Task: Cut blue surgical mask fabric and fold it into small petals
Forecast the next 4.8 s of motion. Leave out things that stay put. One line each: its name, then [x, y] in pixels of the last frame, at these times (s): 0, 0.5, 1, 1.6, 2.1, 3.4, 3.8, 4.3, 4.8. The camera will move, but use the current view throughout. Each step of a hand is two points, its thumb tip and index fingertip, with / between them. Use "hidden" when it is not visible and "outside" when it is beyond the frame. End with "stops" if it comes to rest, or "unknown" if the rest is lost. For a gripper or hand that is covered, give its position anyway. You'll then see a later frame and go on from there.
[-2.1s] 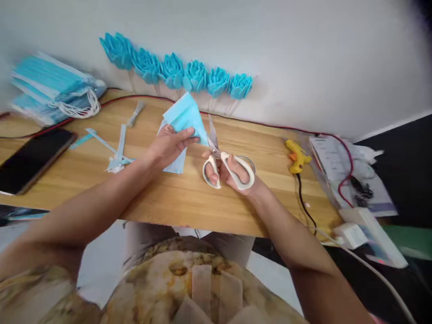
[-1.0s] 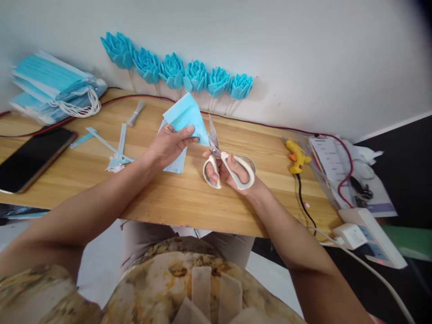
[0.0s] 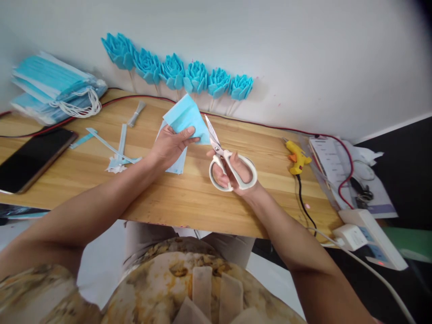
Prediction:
blue mask fabric piece: [187, 119] [188, 119] [185, 115] [184, 114] [185, 118] [186, 118] [186, 120] [184, 120] [174, 111]
left hand: [198, 127]/[189, 122] [200, 129]/[190, 124] [189, 116]/[184, 114] [189, 113]/[186, 113] [200, 132]/[191, 123] [200, 127]/[191, 122] [202, 131]/[191, 123] [196, 124]/[188, 121] [183, 111]/[176, 108]
right hand: [233, 150]/[207, 157] [228, 155]/[205, 155] [221, 157]/[205, 157] [225, 157]/[203, 160] [229, 156]/[203, 160] [224, 157]/[204, 162] [225, 158]/[204, 163] [224, 155]/[205, 163] [226, 158]/[205, 165]

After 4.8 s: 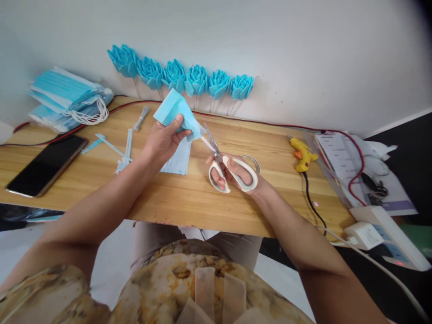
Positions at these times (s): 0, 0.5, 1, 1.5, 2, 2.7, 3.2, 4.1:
blue mask fabric piece: [177, 114] [179, 115] [190, 121] [197, 129] stops
left hand: [186, 113]/[178, 112] [187, 112]/[179, 115] [200, 128]/[192, 121] [211, 142]/[203, 135] [210, 141]/[200, 132] [209, 140]/[200, 133] [206, 135]/[200, 129] [193, 126]/[187, 129]
right hand: [229, 158]/[209, 165] [230, 157]/[210, 164] [228, 156]/[209, 163] [228, 155]/[209, 160] [232, 152]/[209, 160] [231, 154]/[211, 160] [226, 155]/[212, 160] [212, 164]/[213, 152]

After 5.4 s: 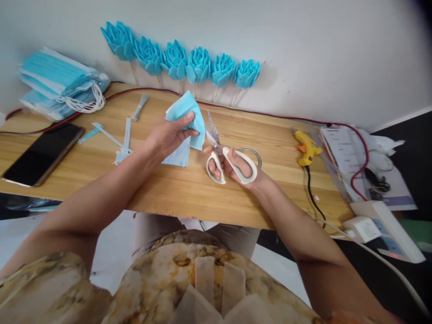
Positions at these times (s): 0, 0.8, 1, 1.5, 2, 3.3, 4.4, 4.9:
blue mask fabric piece: [188, 115] [192, 118] [192, 117] [193, 118] [191, 118] [197, 122] [195, 121] [193, 122]
left hand: [198, 110]/[191, 113] [199, 113]/[195, 117] [200, 113]/[196, 117] [199, 112]/[197, 117] [198, 112]/[195, 117] [203, 117]/[200, 123] [203, 114]/[197, 123] [201, 113]/[195, 120]
right hand: [230, 147]/[205, 154] [230, 146]/[207, 152] [228, 148]/[206, 154] [229, 146]/[206, 152] [229, 148]/[205, 153] [233, 142]/[207, 149] [229, 145]/[207, 153] [233, 139]/[201, 151]

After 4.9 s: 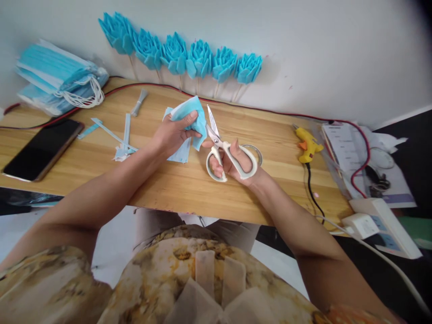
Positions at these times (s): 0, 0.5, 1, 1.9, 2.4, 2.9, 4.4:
blue mask fabric piece: [192, 118] [190, 113] [196, 119] [199, 121] [199, 121] [198, 124] [203, 130]
left hand: [201, 109]/[195, 116] [196, 109]/[194, 112] [207, 115]/[201, 122] [208, 123]/[202, 127] [208, 123]/[203, 128] [204, 115]/[200, 124] [211, 128]/[206, 132]
right hand: [233, 135]/[201, 147] [231, 139]/[201, 148] [231, 140]/[204, 148] [232, 139]/[206, 145] [226, 142]/[209, 147] [233, 140]/[212, 152] [230, 141]/[214, 151]

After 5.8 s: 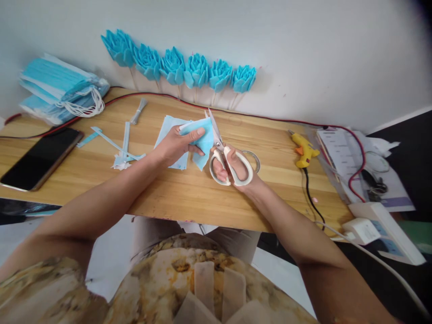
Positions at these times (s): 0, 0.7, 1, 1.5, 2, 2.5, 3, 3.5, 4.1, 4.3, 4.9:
white-handled scissors: [221, 149] [220, 151] [221, 151] [223, 150] [221, 149] [253, 135] [272, 147] [272, 185] [281, 180] [290, 174] [290, 174]
blue mask fabric piece: [201, 135] [197, 135] [202, 140] [204, 139] [201, 139] [196, 135] [192, 128] [195, 130] [195, 131] [197, 133] [211, 129]
left hand: [207, 130]/[204, 136] [205, 126]/[200, 134] [209, 137]/[205, 143] [209, 136]/[202, 143] [208, 136]/[202, 142] [203, 128]/[198, 132] [197, 119]/[194, 121] [200, 122]/[195, 124] [201, 122]/[195, 125] [202, 122]/[197, 127] [199, 119]/[198, 127]
right hand: [230, 148]/[214, 157] [229, 147]/[213, 157] [230, 146]/[216, 160] [236, 145]/[215, 155] [225, 151]/[215, 160] [262, 135]/[232, 131] [269, 152]/[270, 144] [274, 190]/[279, 179] [264, 183]/[272, 167] [258, 159]/[265, 143] [223, 129]/[226, 134]

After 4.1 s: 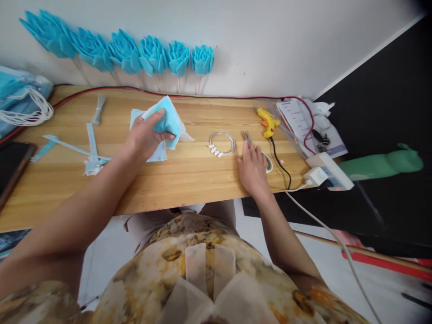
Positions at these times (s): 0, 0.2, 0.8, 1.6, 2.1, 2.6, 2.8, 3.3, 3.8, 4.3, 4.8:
white-handled scissors: [252, 151] [257, 143] stops
blue mask fabric piece: [166, 120] [168, 121] [181, 115] [186, 121] [185, 121] [186, 121] [185, 121] [183, 119] [197, 118] [197, 126] [177, 128]
pale blue-white mask fabric piece: hidden hidden hidden hidden hidden hidden hidden [163, 141] [153, 134] [140, 125] [140, 125]
left hand: [169, 109]/[165, 113] [170, 109]/[167, 116] [166, 106]/[169, 116] [171, 109]/[167, 125] [170, 109]/[167, 120] [170, 105]/[167, 120] [169, 105]/[164, 123] [166, 108]/[157, 127] unknown
right hand: [241, 157]/[245, 142] [230, 136]/[235, 121] [192, 113]/[197, 118] [204, 109]/[212, 125] [202, 114]/[210, 126] [204, 109]/[213, 126] [203, 110]/[214, 128] [200, 112]/[210, 129] [206, 109]/[211, 115] [195, 125]/[192, 126] [185, 133]/[182, 136]

